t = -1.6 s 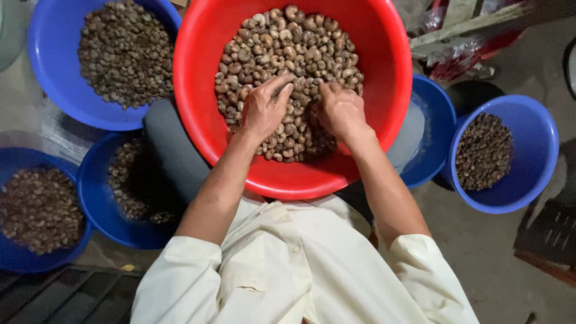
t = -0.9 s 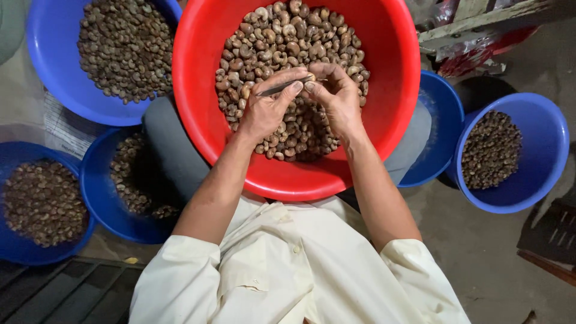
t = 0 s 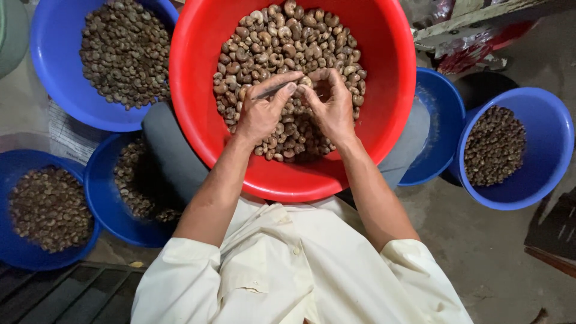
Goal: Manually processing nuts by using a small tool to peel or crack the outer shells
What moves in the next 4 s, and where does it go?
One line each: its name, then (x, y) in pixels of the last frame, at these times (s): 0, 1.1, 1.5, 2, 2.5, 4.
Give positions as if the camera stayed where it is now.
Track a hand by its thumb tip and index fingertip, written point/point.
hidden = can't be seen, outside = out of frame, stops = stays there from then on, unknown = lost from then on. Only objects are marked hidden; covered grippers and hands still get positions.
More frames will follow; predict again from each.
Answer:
cashew nut: (305, 82) (307, 76) (309, 79) (454, 106) hidden hidden
right hand: (302, 87)/(312, 76) (305, 89)/(306, 67) (311, 86)/(305, 67) (445, 107)/(455, 94) (328, 110)/(330, 94) (307, 95)/(311, 78)

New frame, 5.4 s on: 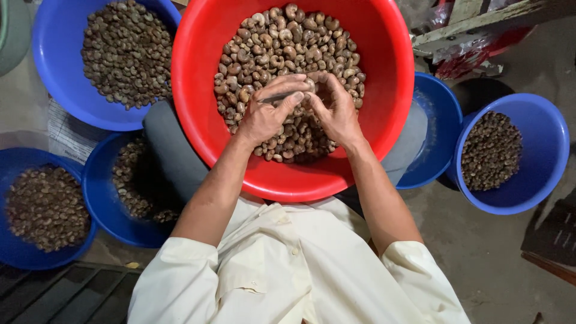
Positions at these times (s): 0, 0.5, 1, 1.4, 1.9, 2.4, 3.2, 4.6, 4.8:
cashew nut: (309, 85) (309, 85) (308, 84) (308, 90) (370, 75) hidden hidden hidden hidden
right hand: (309, 92)/(312, 76) (305, 95)/(306, 77) (308, 95)/(310, 79) (306, 96)/(309, 80) (364, 78)/(371, 67) (454, 109)/(462, 102) (331, 101)/(340, 89) (307, 93)/(309, 74) (309, 93)/(309, 75)

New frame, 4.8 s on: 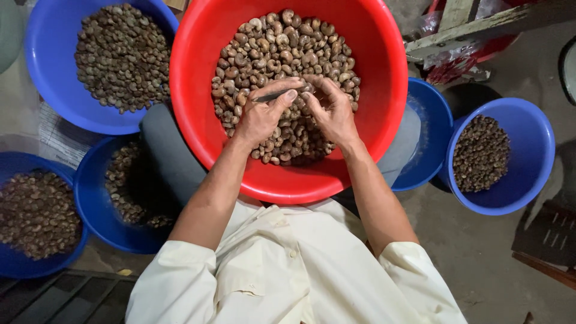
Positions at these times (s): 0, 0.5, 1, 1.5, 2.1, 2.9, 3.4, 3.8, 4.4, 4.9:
cashew nut: (307, 88) (302, 87) (302, 90) (304, 89) (304, 87) (451, 117) hidden hidden hidden hidden
left hand: (294, 91)/(301, 83) (290, 88)/(296, 82) (291, 91)/(297, 83) (295, 94)/(302, 86) (294, 88)/(300, 82) (297, 95)/(302, 91) (295, 97)/(300, 91) (282, 84)/(284, 75) (287, 84)/(290, 76) (292, 90)/(300, 81)
right hand: (305, 95)/(306, 77) (303, 95)/(305, 80) (306, 93)/(307, 84) (306, 94)/(305, 88) (312, 92)/(303, 96) (443, 121)/(451, 118) (426, 120)/(434, 110) (286, 133)/(286, 115) (290, 107)/(292, 100) (305, 87)/(304, 82)

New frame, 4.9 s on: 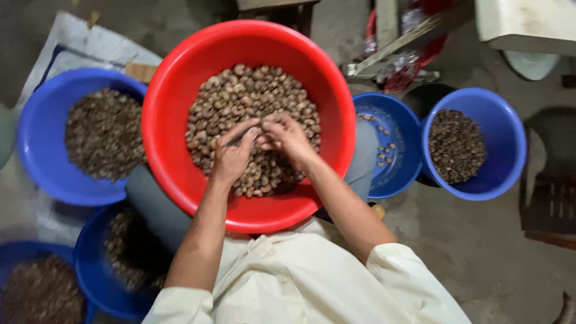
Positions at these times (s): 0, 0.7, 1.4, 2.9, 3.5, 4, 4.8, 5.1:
right hand: (266, 125)/(266, 121) (266, 124)/(261, 118) (261, 131)/(261, 112) (261, 138)/(260, 119) (264, 136)/(261, 119) (262, 139)/(261, 123) stops

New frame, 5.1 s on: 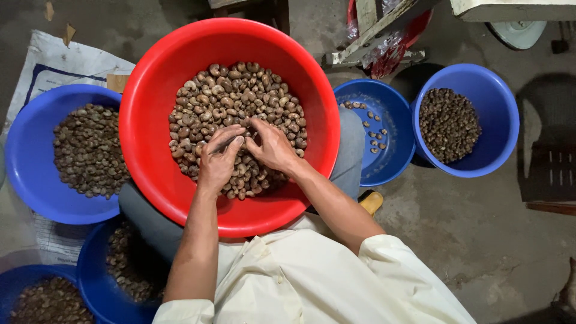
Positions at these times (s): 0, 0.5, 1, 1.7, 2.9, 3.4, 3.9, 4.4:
small metal knife: (227, 142) (222, 142) (220, 141) (218, 142) (212, 142) (211, 141) (215, 139) (225, 137)
cashew nut: (249, 131) (248, 132) (246, 131) (245, 131) (242, 125) (348, 115) (385, 139) hidden
left hand: (241, 139)/(244, 132) (240, 136)/(244, 131) (235, 135)/(239, 128) (236, 134)/(239, 128) (227, 133)/(232, 123) (227, 132)/(230, 125) (232, 132)/(234, 125) (236, 135)/(237, 124)
right hand: (249, 139)/(246, 121) (248, 137)/(244, 119) (248, 139)/(245, 120) (248, 140)/(243, 121) (249, 128)/(242, 124) (354, 112)/(363, 97) (425, 129)/(431, 112) (365, 276)/(374, 282)

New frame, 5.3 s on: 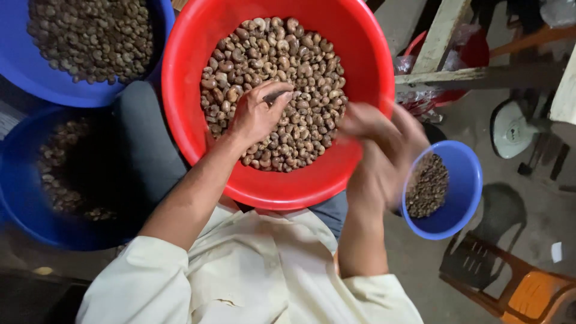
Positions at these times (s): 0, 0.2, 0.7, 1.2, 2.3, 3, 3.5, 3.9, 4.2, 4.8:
cashew nut: hidden hidden hidden (297, 98) (304, 96) (305, 95) (307, 95) (334, 84) (422, 119) hidden
left hand: (287, 97)/(292, 94) (283, 98)/(288, 93) (290, 99)/(294, 93) (298, 98)/(303, 91) (295, 96)/(300, 90) (300, 97)/(306, 91) (302, 99)/(308, 92) (296, 97)/(301, 92) (292, 99)/(297, 93) (289, 97)/(295, 92)
right hand: (361, 133)/(394, 101) (303, 109)/(313, 102) (291, 109)/(293, 101) (299, 102)/(297, 92) (301, 104)/(304, 86) (308, 104)/(303, 90) (311, 99)/(303, 91) (332, 92)/(336, 86) (424, 119)/(431, 113) (388, 115)/(395, 105)

